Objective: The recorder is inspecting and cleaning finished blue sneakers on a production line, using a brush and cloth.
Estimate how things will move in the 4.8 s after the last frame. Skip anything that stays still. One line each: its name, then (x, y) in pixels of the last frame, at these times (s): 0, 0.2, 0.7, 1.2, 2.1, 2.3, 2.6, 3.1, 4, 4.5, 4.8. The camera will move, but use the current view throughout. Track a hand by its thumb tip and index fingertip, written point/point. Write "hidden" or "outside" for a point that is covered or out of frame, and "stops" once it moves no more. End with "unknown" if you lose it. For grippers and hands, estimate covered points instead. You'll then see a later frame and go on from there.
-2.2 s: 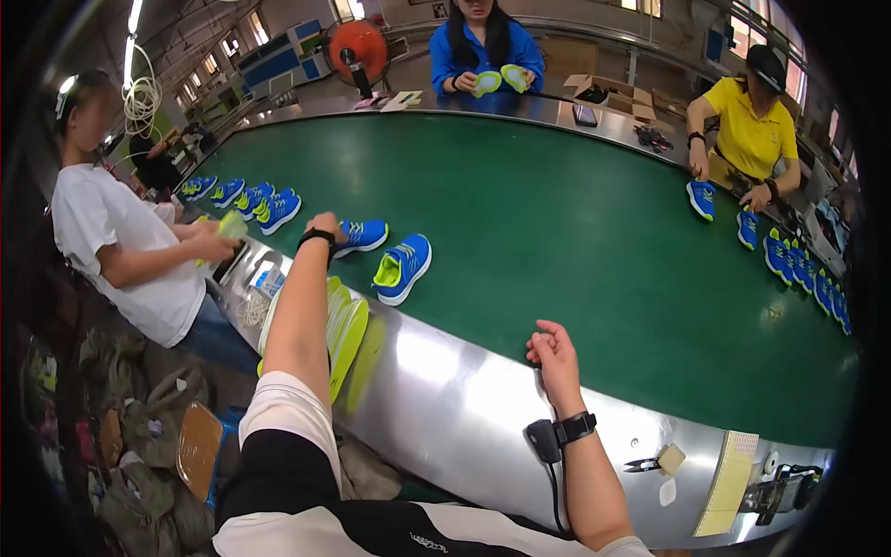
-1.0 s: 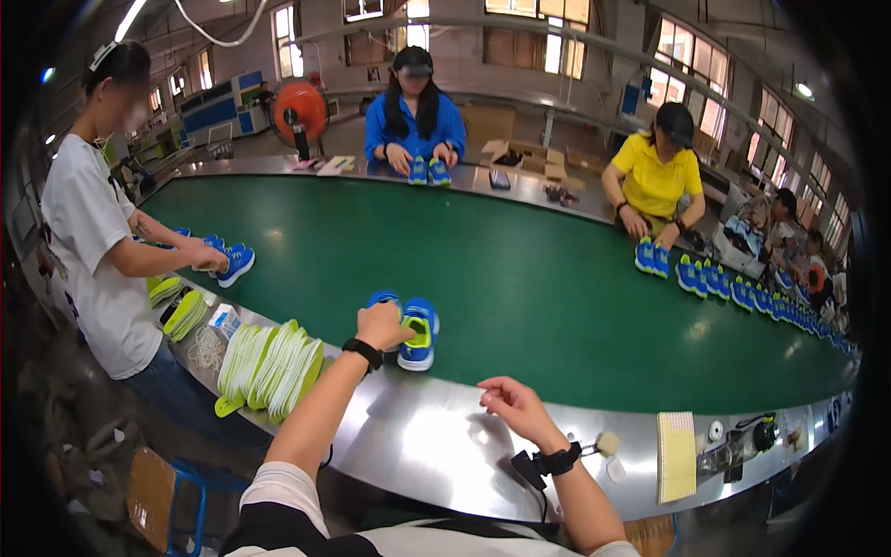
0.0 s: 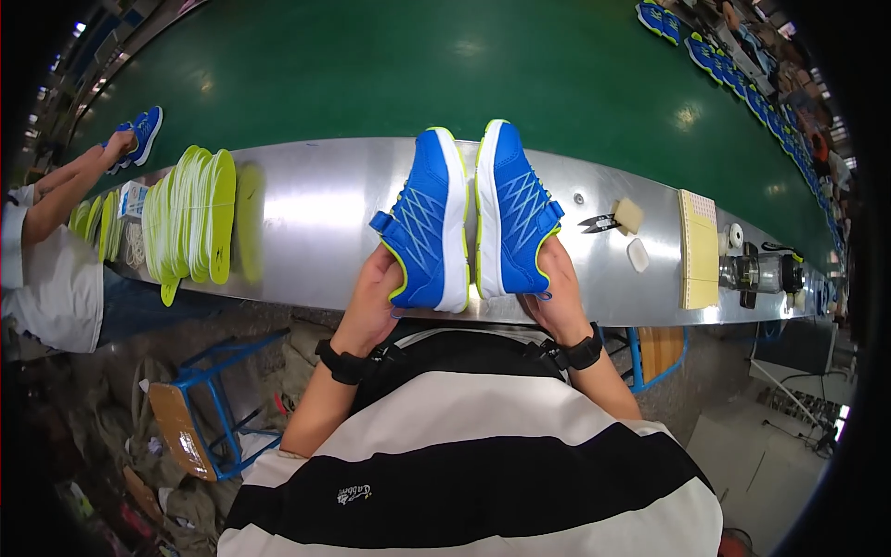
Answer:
blue sneaker with lime lining: (430, 223) (424, 208) (407, 206) (411, 213) (396, 192) (396, 192) (400, 181) outside outside stops
blue sneaker with lime lining: (512, 212) (499, 205) (515, 198) (485, 206) (458, 180) (458, 180) (457, 185) outside outside stops
left hand: (402, 257)/(413, 229) (392, 247)/(412, 218) (415, 276)/(368, 228) (383, 229)/(369, 194) (365, 204)/(364, 181) (363, 240)/(374, 216) (361, 243)/(369, 224) (355, 266)/(360, 253) (351, 204)/(350, 178) (384, 73)/(382, 67) (400, 92)/(405, 88)
right hand: (528, 245)/(511, 216) (521, 238)/(505, 206) (514, 255)/(547, 207) (504, 223)/(522, 170) (508, 205)/(504, 151) (511, 195)/(486, 158) (448, 210)/(436, 203) outside (488, 60)/(475, 68) (463, 64)/(457, 61) (427, 79)/(415, 90)

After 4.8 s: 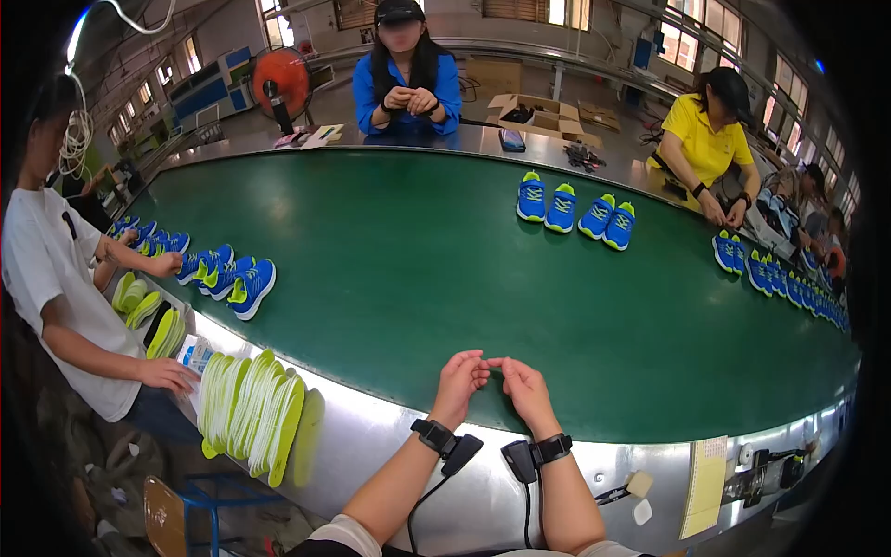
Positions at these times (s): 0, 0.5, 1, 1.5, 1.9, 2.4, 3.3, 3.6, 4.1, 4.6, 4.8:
left hand: (474, 358)/(479, 353) (482, 354)/(481, 360) (511, 374)/(495, 387) (508, 385)/(490, 397) (505, 378)/(491, 394) (503, 383)/(493, 402) (493, 377)/(483, 401) (492, 374)/(482, 396) (479, 377)/(473, 401) (354, 308)/(339, 294) (301, 287)/(277, 253)
right hand: (503, 362)/(489, 365) (522, 350)/(508, 348) (495, 358)/(478, 358) (477, 375)/(465, 380) (470, 373)/(469, 381) (472, 367)/(465, 369) (462, 368)/(462, 377) (460, 361)/(460, 360) (447, 361)/(445, 370) (434, 353)/(433, 348) (440, 338)/(442, 330)

